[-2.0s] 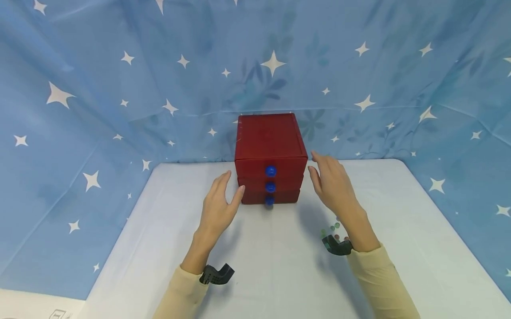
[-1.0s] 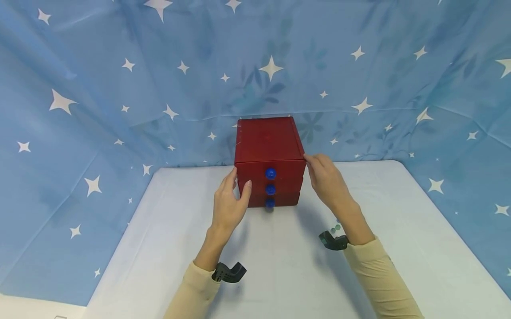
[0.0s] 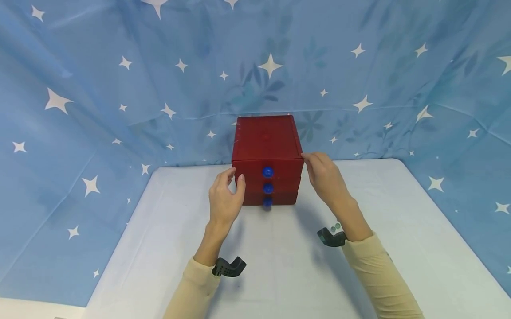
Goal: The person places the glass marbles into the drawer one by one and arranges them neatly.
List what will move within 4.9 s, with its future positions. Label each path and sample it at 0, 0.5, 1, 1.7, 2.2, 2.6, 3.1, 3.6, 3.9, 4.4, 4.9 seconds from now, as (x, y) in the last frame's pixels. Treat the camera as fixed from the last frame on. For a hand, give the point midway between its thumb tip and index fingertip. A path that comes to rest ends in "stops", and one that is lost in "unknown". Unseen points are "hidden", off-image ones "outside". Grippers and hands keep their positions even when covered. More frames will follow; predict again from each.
left hand: (242, 172) (252, 175) (262, 176) (272, 176) (273, 173) (273, 173) (274, 176) (273, 178) (273, 180) (274, 184) (274, 188)

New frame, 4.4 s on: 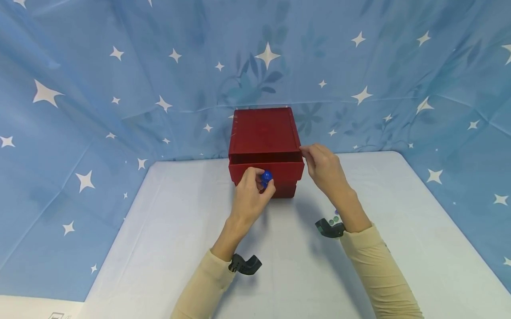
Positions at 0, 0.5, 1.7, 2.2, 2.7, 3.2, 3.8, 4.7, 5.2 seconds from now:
left hand: (272, 179) (272, 183) (273, 189) (274, 190) (271, 187) (253, 169) (237, 156) (231, 153) (233, 152)

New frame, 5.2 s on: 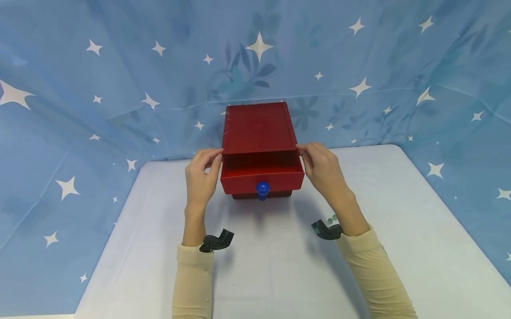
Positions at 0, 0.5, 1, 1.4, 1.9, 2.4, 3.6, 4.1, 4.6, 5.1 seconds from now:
right hand: (302, 150) (302, 150) (303, 151) (310, 154) (326, 165) (336, 172) (343, 193) (343, 201) (343, 208) (341, 211)

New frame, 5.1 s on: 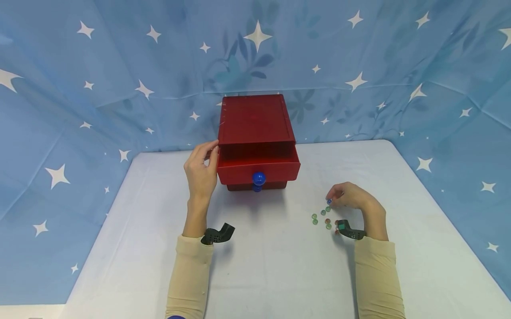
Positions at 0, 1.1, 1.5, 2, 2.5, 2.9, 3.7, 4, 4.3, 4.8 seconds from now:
blue glass marble: (329, 201) (330, 198) (331, 195) (330, 189) (328, 184) (328, 181) (325, 177) (325, 176) (325, 175) (326, 171)
right hand: (334, 204) (335, 200) (335, 197) (335, 190) (333, 186) (332, 183) (330, 179) (330, 179) (330, 177) (332, 173)

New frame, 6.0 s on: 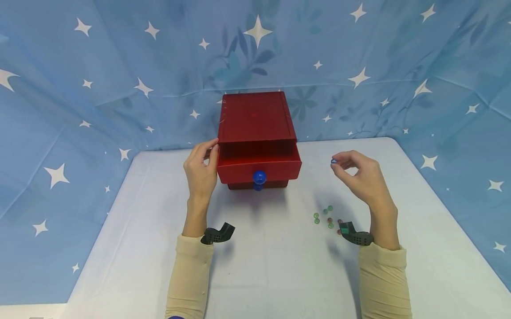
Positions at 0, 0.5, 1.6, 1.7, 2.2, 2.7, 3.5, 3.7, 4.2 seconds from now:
blue glass marble: (334, 161) (332, 159) (313, 154) (310, 152) (296, 148) (278, 146) hidden hidden hidden
right hand: (340, 163) (339, 162) (317, 154) (315, 154) (300, 150) (282, 149) (269, 152) (270, 152) (273, 150)

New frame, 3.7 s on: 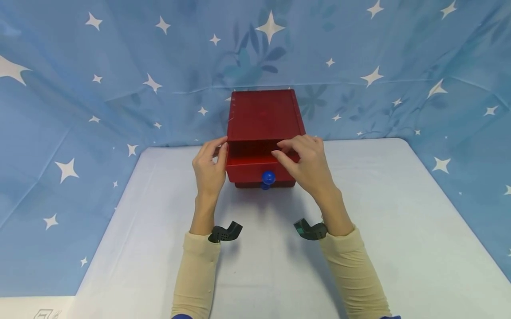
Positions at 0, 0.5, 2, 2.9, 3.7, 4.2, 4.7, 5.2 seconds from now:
right hand: (280, 151) (283, 149) (302, 153) (325, 154) (328, 174) (327, 186) (327, 195) (328, 206)

